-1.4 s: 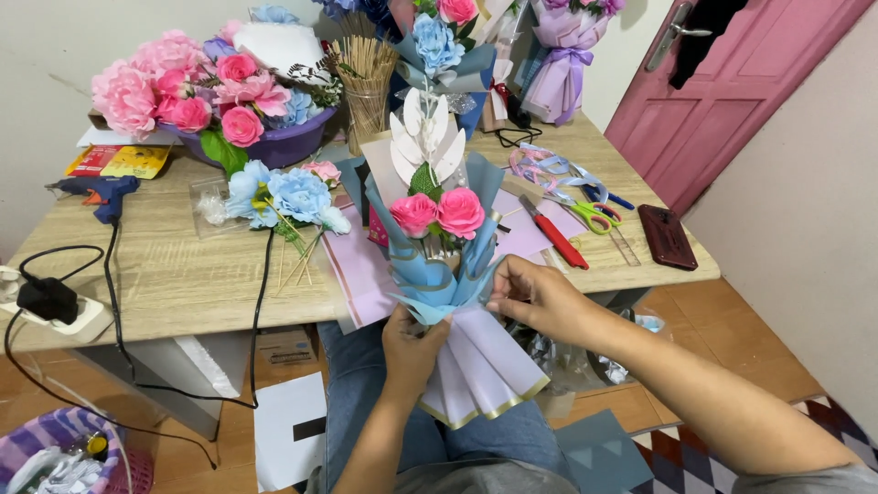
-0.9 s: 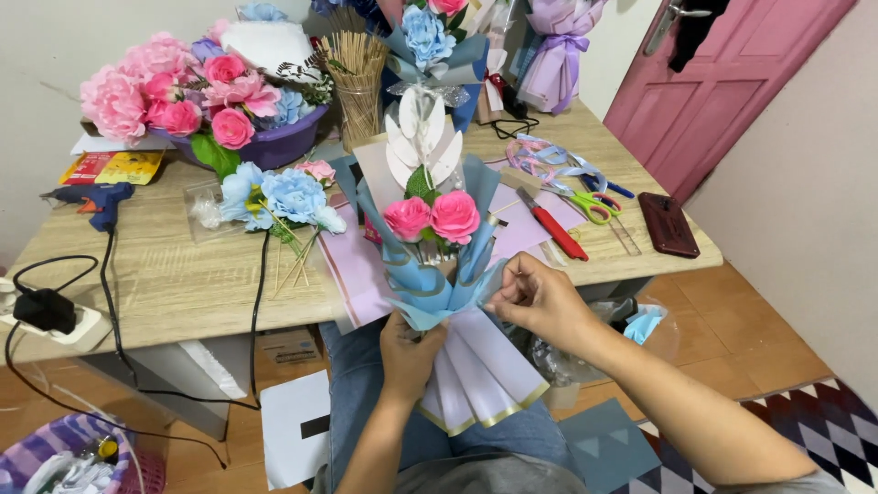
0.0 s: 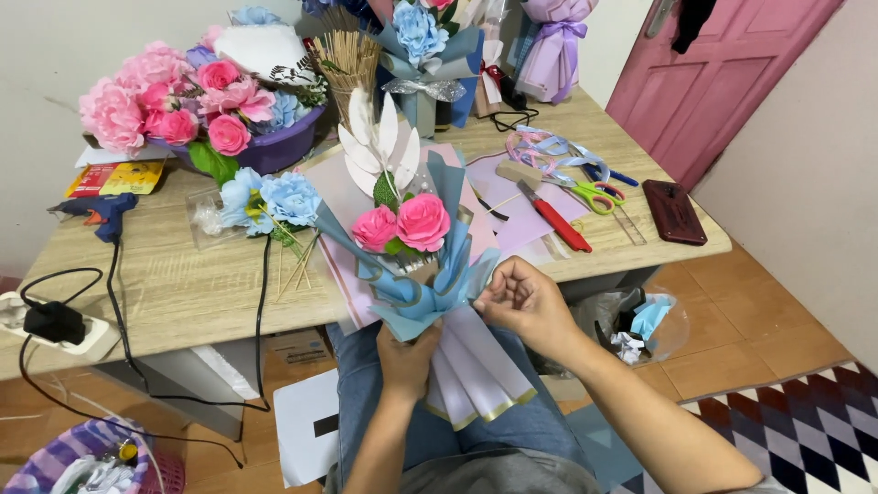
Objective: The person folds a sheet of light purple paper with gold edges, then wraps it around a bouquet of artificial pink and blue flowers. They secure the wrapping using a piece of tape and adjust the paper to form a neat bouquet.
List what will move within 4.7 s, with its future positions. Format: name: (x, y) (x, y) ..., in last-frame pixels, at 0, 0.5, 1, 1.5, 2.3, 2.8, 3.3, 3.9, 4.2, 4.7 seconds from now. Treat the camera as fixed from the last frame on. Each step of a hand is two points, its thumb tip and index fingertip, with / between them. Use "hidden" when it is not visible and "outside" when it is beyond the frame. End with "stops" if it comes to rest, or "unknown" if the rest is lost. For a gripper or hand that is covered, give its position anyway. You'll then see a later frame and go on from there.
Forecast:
pink rose bouquet wrapped in blue and light purple paper: (418, 272) (416, 272) (427, 266) (428, 265) (436, 273) (443, 267) (478, 269) (503, 270) stops
left hand: (439, 319)/(420, 293) (437, 313)/(420, 287) (436, 311)/(434, 299) (440, 311)/(440, 302) (449, 309)/(449, 298) (444, 318)/(433, 300) (472, 328)/(455, 299) (456, 324)/(460, 309) (459, 317)/(461, 313) (433, 316)/(438, 318)
right hand: (477, 307)/(491, 288) (479, 314)/(494, 291) (478, 310)/(495, 291) (480, 303)/(499, 287) (478, 315)/(484, 300) (506, 296)/(497, 282) (482, 318)/(471, 298) (503, 319)/(493, 312) (496, 321)/(486, 308) (502, 318)/(495, 306)

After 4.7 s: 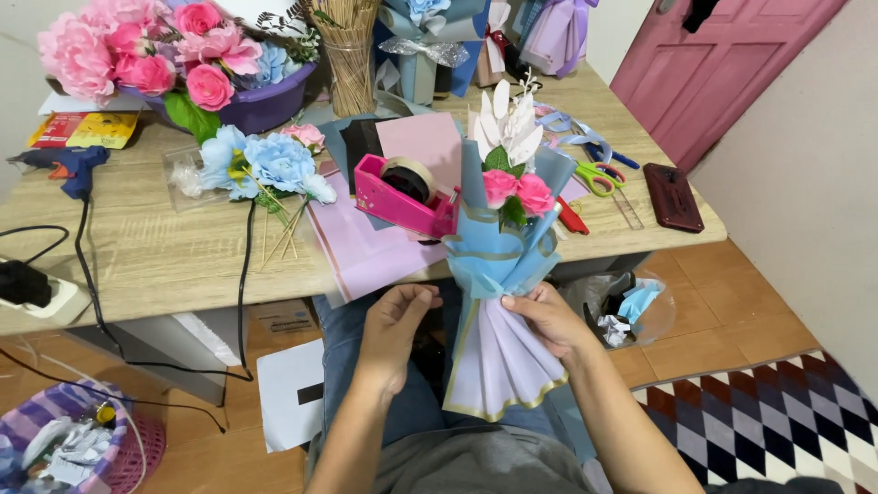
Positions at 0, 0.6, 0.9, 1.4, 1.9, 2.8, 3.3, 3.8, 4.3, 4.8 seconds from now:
pink rose bouquet wrapped in blue and light purple paper: (505, 250) (499, 252) (496, 254) (493, 255) (483, 259) (467, 274) (462, 264) (441, 268) (432, 261) (408, 247)
left hand: (427, 292)/(432, 294) (456, 300)/(455, 294) (455, 301)/(454, 300) (440, 300)/(443, 302) (425, 302)/(433, 305) (434, 303)/(439, 295) (473, 329)/(427, 277) (461, 315)/(422, 286) (450, 316)/(424, 286) (425, 302)/(411, 281)
right hand: (497, 297)/(490, 285) (489, 301)/(484, 289) (490, 304)/(485, 288) (492, 303)/(490, 285) (485, 312)/(484, 293) (479, 331)/(477, 304) (465, 324)/(466, 292) (462, 314)/(460, 300) (475, 308)/(469, 297) (481, 320)/(452, 300)

